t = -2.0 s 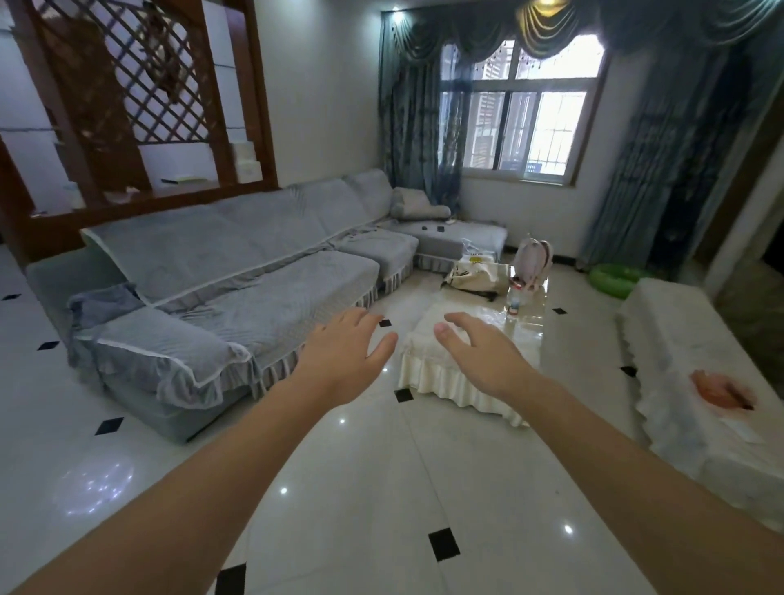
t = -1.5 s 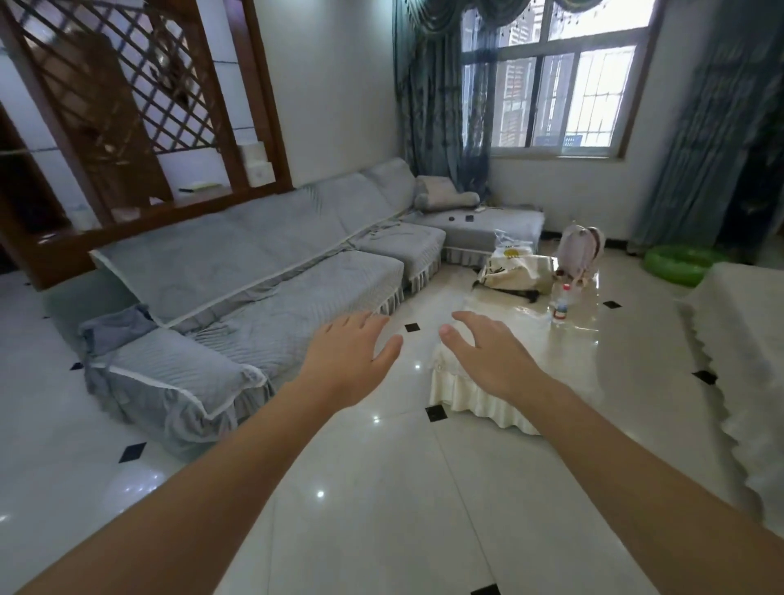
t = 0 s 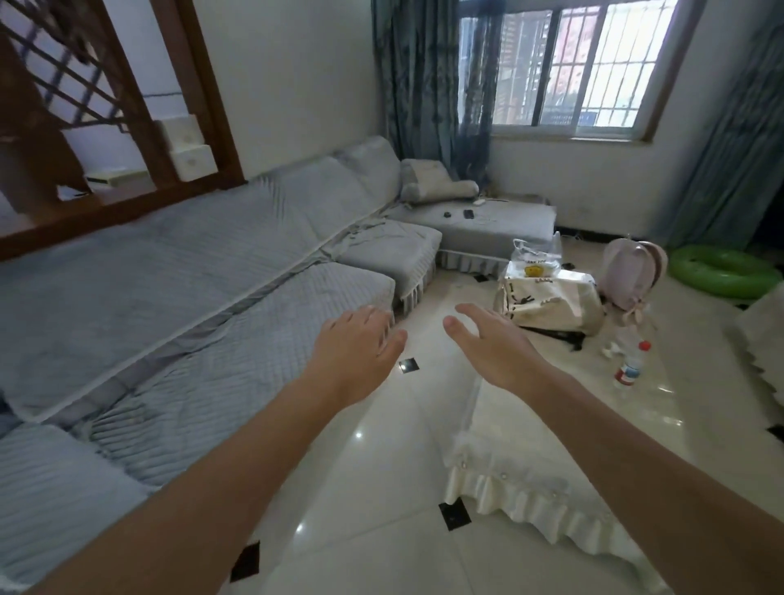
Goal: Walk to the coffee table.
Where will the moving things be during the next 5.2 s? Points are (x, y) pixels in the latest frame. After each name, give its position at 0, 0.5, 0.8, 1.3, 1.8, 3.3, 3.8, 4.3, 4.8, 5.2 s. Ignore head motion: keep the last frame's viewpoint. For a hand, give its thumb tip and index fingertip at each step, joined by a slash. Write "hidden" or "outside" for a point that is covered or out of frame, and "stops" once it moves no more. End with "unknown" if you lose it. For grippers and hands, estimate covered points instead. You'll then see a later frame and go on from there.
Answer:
left hand: (400, 331)/(389, 314) (432, 245)/(421, 235) (478, 233)/(471, 226) (537, 222)/(538, 220) (574, 229)/(574, 228) (599, 245)/(613, 251) (590, 246)/(604, 250) (587, 247)/(598, 253) (566, 289)/(575, 299) (538, 338)/(546, 345)
right hand: (448, 314)/(455, 302) (463, 242)/(466, 237) (507, 232)/(513, 232) (566, 232)/(578, 237) (601, 234)/(612, 241) (618, 244)/(636, 261) (607, 257)/(623, 274) (591, 248)/(601, 266) (567, 303)/(571, 320) (539, 356)/(542, 371)

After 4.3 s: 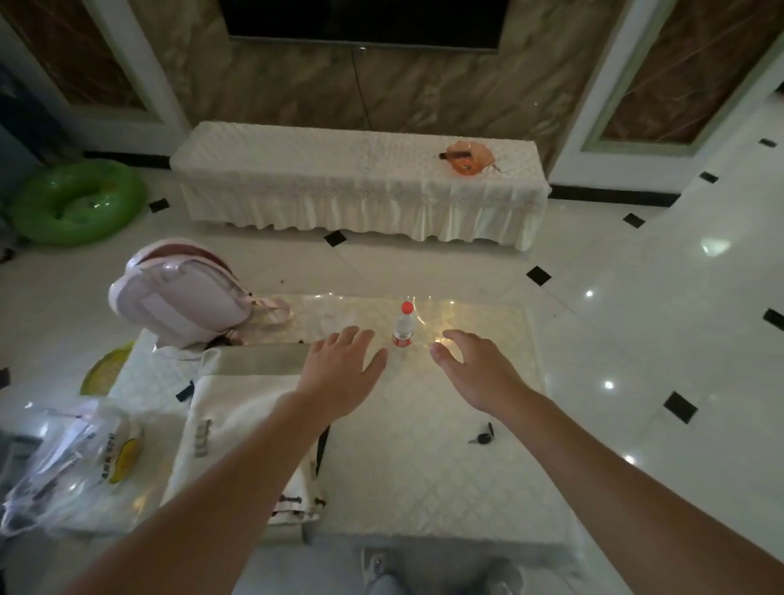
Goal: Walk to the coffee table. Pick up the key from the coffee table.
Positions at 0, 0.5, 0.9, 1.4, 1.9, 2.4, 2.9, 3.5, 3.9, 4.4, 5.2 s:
bunch of black-headed keys: (484, 436) (484, 436) (484, 436) (484, 436) (482, 432) (460, 442) (416, 416) (397, 417) (398, 421) (402, 429) (423, 452)
bunch of black-headed keys: (347, 384) (347, 384) (347, 384) (347, 384) (347, 384) (347, 384) (347, 384) (348, 388) (349, 390) (371, 424) (384, 455)
left hand: (384, 349)/(372, 331) (413, 399)/(401, 384) (433, 446)/(423, 433) (440, 466)/(432, 453) (432, 447)/(426, 434) (414, 438)/(408, 426) (382, 414)/(376, 403) (353, 401)/(358, 382) (349, 406)/(351, 387) (372, 428)/(370, 425) (373, 462)/(380, 445)
right hand: (434, 341)/(442, 332) (448, 399)/(454, 393) (465, 444)/(471, 438) (465, 458)/(472, 442) (474, 451)/(479, 435) (459, 444)/(461, 438) (411, 415)/(414, 418) (395, 416)/(394, 412) (396, 420)/(395, 416) (400, 429)/(399, 419) (423, 454)/(421, 444)

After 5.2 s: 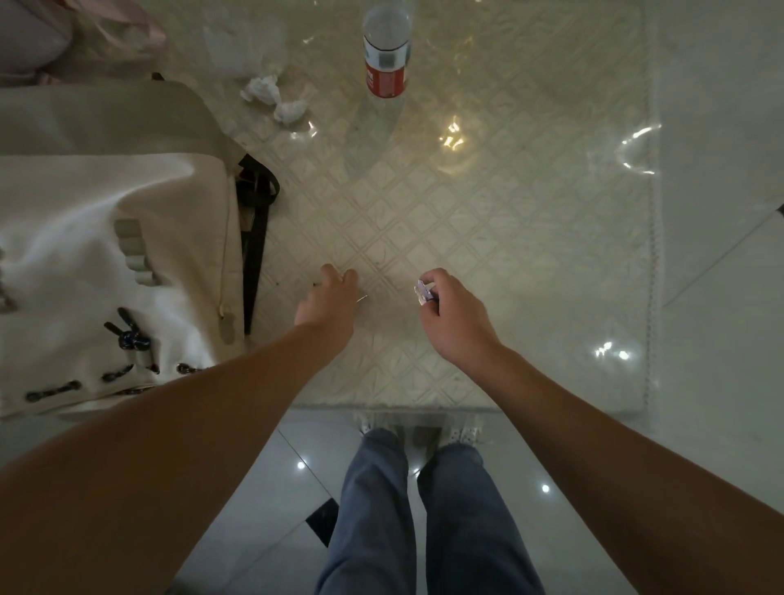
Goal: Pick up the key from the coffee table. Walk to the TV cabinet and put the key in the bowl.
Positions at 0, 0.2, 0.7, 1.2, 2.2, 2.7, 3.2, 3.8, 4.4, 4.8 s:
bunch of black-headed keys: (425, 293) (436, 303) (457, 289) outside hidden hidden hidden hidden hidden hidden
bunch of black-headed keys: (359, 298) (364, 294) (380, 283) (404, 197) hidden hidden hidden hidden hidden hidden
left hand: (337, 311)/(348, 284) (345, 310)/(350, 293) (376, 284)/(367, 283) (437, 167)/(407, 147) unknown
right hand: (425, 298)/(421, 281) (436, 311)/(430, 292) (441, 285)/(442, 268) (660, 118)/(656, 21) unknown

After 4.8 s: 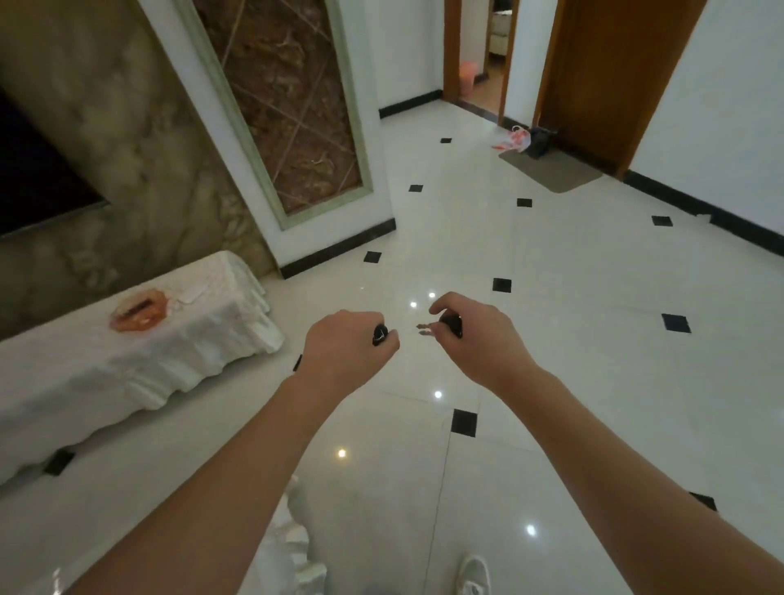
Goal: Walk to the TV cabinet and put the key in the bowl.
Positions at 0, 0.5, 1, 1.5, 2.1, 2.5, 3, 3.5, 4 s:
bunch of black-headed keys: (446, 325) (341, 254) (266, 202) (208, 186) (125, 207) (99, 215) (97, 224) (111, 251) (147, 298)
bunch of black-headed keys: (380, 334) (294, 275) (238, 216) (183, 200) (106, 221) (80, 228) (76, 234) (97, 266) (129, 309)
left hand: (392, 327)/(371, 344) (302, 267)/(288, 272) (246, 208)/(235, 215) (190, 194)/(179, 197) (113, 218)/(101, 220) (80, 223)/(73, 222) (77, 232)/(72, 232) (95, 266)/(93, 266) (128, 310)/(126, 310)
right hand: (436, 322)/(431, 311) (332, 256)/(328, 248) (257, 202)/(256, 199) (201, 188)/(199, 187) (118, 210)/(116, 212) (94, 216)/(94, 219) (90, 226)/(89, 228) (106, 255)/(106, 255) (148, 299)/(143, 300)

